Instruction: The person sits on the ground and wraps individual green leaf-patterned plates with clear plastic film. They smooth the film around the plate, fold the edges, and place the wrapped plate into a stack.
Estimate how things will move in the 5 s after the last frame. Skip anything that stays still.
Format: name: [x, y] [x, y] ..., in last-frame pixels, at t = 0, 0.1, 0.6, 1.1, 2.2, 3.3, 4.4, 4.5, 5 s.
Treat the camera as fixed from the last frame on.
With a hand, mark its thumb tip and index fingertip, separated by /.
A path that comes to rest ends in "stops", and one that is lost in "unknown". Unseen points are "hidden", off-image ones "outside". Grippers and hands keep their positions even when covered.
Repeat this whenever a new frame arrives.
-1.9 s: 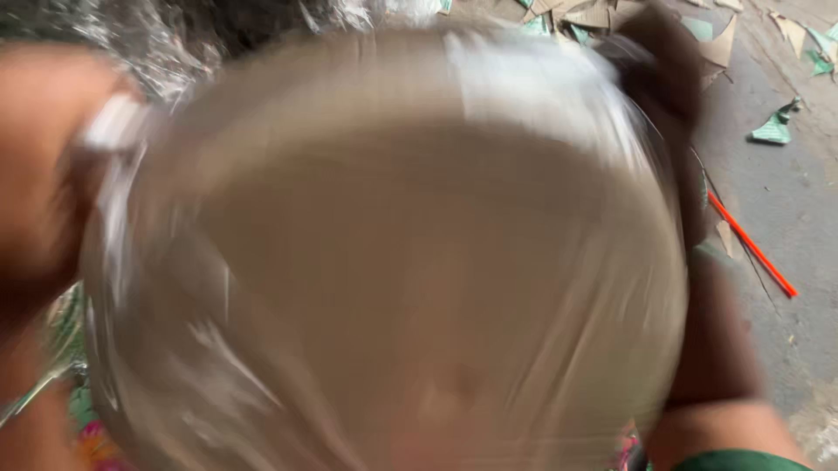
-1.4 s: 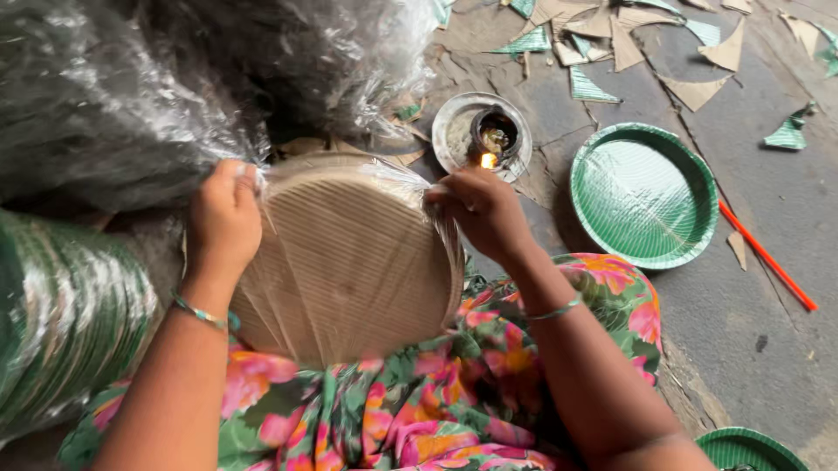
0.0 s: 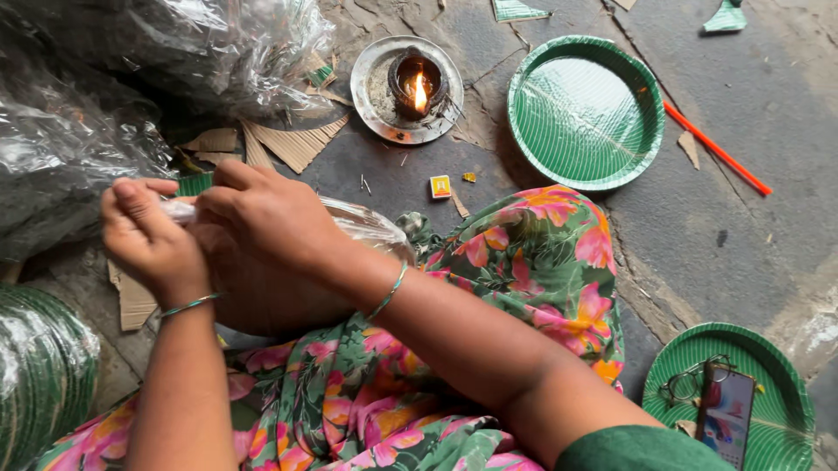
green leaf-patterned plate pack in clear film: [291, 266] [294, 265] [351, 212] [297, 218] [285, 205] [310, 211] [295, 259] [297, 258] [349, 196]
left hand: [131, 183]/[156, 188] [114, 201]/[145, 209] [287, 238]/[255, 216] [235, 243]/[195, 210] [246, 278]/[247, 274] [199, 177]/[195, 174] [295, 169]/[286, 172] [274, 156]/[269, 161] [282, 218]/[269, 211]
right hand: [222, 229]/[211, 212] [265, 208]/[250, 187] [438, 132]/[433, 136] [379, 181]/[391, 170] [395, 240]/[403, 241] [379, 134]/[378, 137] [309, 191]/[309, 182] [315, 190]/[316, 182] [431, 129]/[430, 131]

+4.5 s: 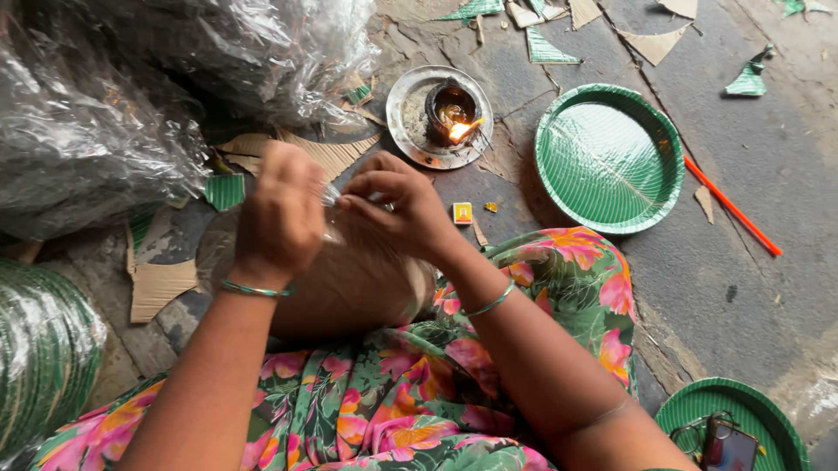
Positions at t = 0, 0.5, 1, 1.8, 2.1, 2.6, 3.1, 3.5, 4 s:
green leaf-patterned plate pack in clear film: [325, 272] [372, 211] [257, 256] outside outside outside outside hidden hidden
green leaf-patterned plate pack in clear film: hidden hidden hidden outside outside outside [266, 217] [314, 196] [304, 192]
left hand: [314, 170]/[308, 174] [303, 227]/[289, 217] [193, 306]/[132, 262] outside outside unknown
right hand: [348, 206]/[350, 198] [455, 153]/[453, 155] [400, 207]/[404, 201] [453, 216]/[447, 215] [454, 212]/[449, 213] [308, 255]/[287, 191] [401, 245]/[403, 242] [398, 219]/[409, 192] [375, 239]/[379, 249]

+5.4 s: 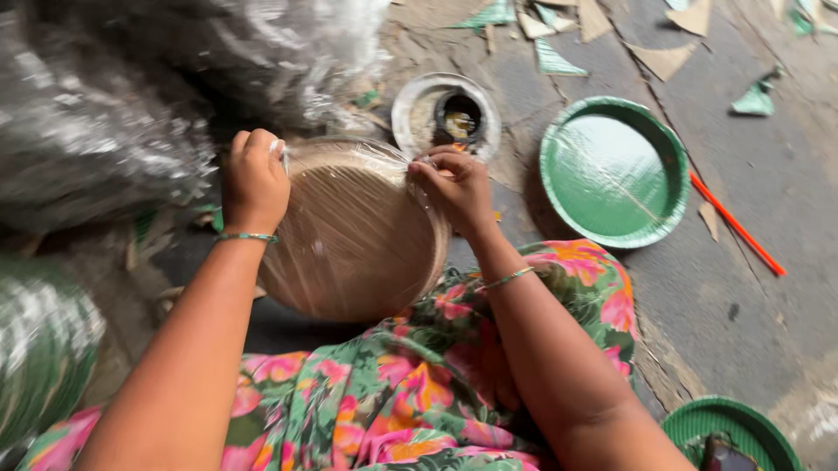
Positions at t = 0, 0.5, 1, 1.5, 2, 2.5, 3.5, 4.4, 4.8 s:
green leaf-patterned plate pack in clear film: [351, 230] [363, 219] [340, 280] [352, 262] [364, 236] [317, 233] [292, 227] [306, 291] [293, 241]
left hand: [278, 144]/[274, 147] [327, 118]/[323, 115] [247, 192]/[247, 203] [197, 210]/[232, 216] [307, 243]/[287, 223] [243, 227]/[229, 213] [270, 285]/[238, 233] [161, 193]/[170, 200] [137, 212]/[150, 208]
right hand: [417, 169]/[416, 172] [443, 162]/[456, 158] [282, 213]/[285, 183] [419, 164]/[419, 160] [454, 171]/[451, 175] [428, 189]/[425, 189] [382, 229]/[403, 195] [498, 188]/[497, 190] [415, 203]/[414, 200]

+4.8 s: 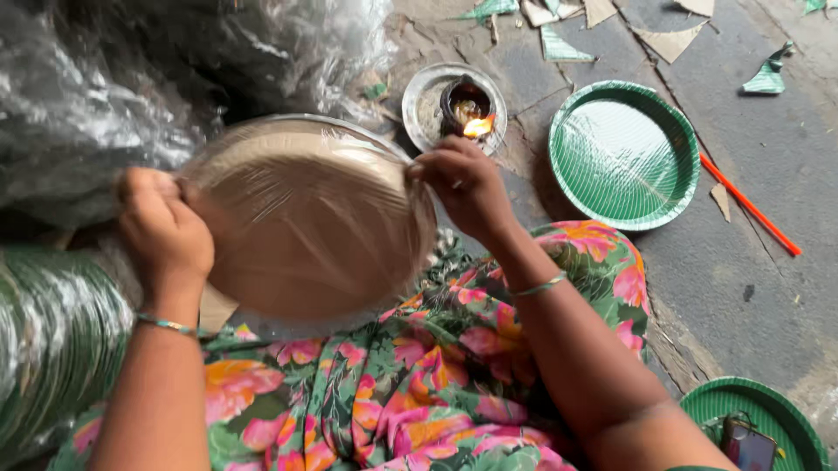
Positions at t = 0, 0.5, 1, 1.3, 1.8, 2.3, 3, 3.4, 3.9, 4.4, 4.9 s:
green leaf-patterned plate pack in clear film: [308, 220] [374, 206] [336, 226] [345, 262] [375, 209] [274, 230] outside outside stops
green leaf-patterned plate pack in clear film: hidden hidden hidden hidden hidden hidden outside outside outside outside [282, 192]
left hand: [158, 194]/[170, 190] [300, 134]/[290, 140] [242, 134]/[241, 146] [351, 164]/[338, 169] [303, 218]/[290, 214] [200, 281]/[132, 232] outside outside outside unknown
right hand: [426, 181]/[424, 178] [459, 147]/[473, 147] [411, 187]/[413, 166] [363, 188]/[359, 179] [457, 138]/[452, 147] [431, 197]/[410, 173] [438, 205]/[434, 204] [436, 218]/[429, 217] [463, 215]/[456, 213] [366, 229]/[358, 168] [464, 148]/[460, 157]

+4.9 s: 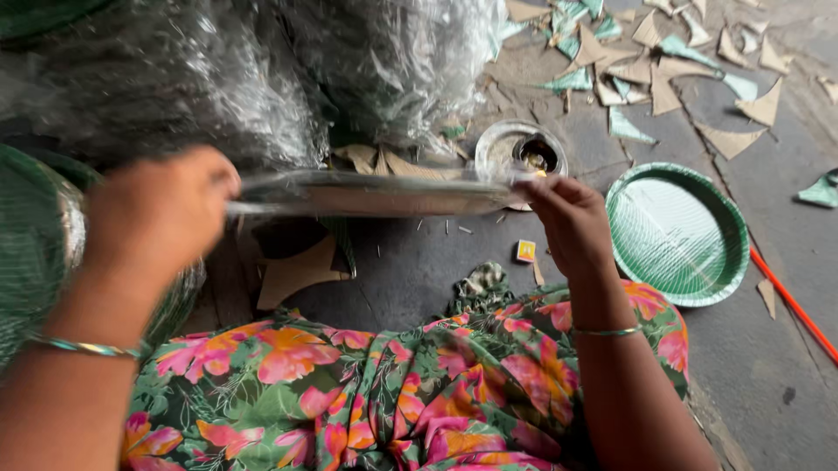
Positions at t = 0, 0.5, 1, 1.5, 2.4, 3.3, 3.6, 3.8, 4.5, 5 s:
green leaf-patterned plate pack in clear film: [373, 194] [390, 212] [392, 206] [448, 101] [430, 225] [396, 277] [414, 275] [425, 274] [412, 240] [397, 221]
left hand: [222, 190]/[216, 183] [336, 255]/[283, 237] [332, 245]/[331, 245] [250, 151]/[252, 158] [413, 130]/[404, 132] [279, 154]/[297, 168] [367, 196]/[358, 188] [377, 173]/[371, 180] [363, 227]/[345, 209] [334, 226]/[310, 178]
right hand: [537, 187]/[532, 194] [442, 262]/[477, 244] [482, 237]/[474, 229] [502, 195]/[493, 207] [512, 185]/[525, 185] [350, 211]/[347, 197] [389, 204]/[393, 191] [413, 208]/[414, 196] [506, 187]/[506, 196] [485, 220]/[490, 208]

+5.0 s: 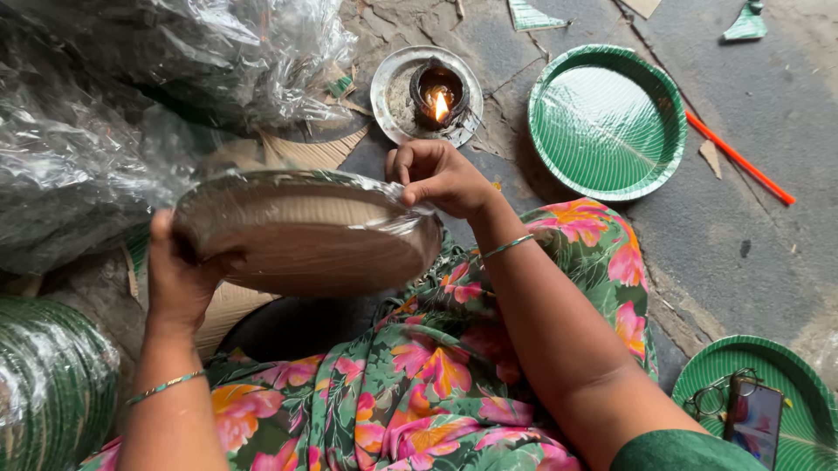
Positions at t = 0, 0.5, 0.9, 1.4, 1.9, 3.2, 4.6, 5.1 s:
green leaf-patterned plate pack in clear film: [309, 233] [300, 209] [316, 203] [339, 241] [320, 222] [338, 271] outside outside
left hand: [247, 255]/[198, 209] [311, 307]/[281, 251] [270, 301]/[266, 300] [141, 185]/[152, 192] [199, 189]/[198, 195] [337, 181]/[327, 185] outside outside
right hand: [405, 202]/[408, 185] [392, 179]/[397, 166] [413, 240]/[419, 237] [428, 139]/[419, 147] [396, 164]/[399, 162] [352, 209]/[355, 207] [374, 189]/[369, 182] [438, 203]/[431, 200]

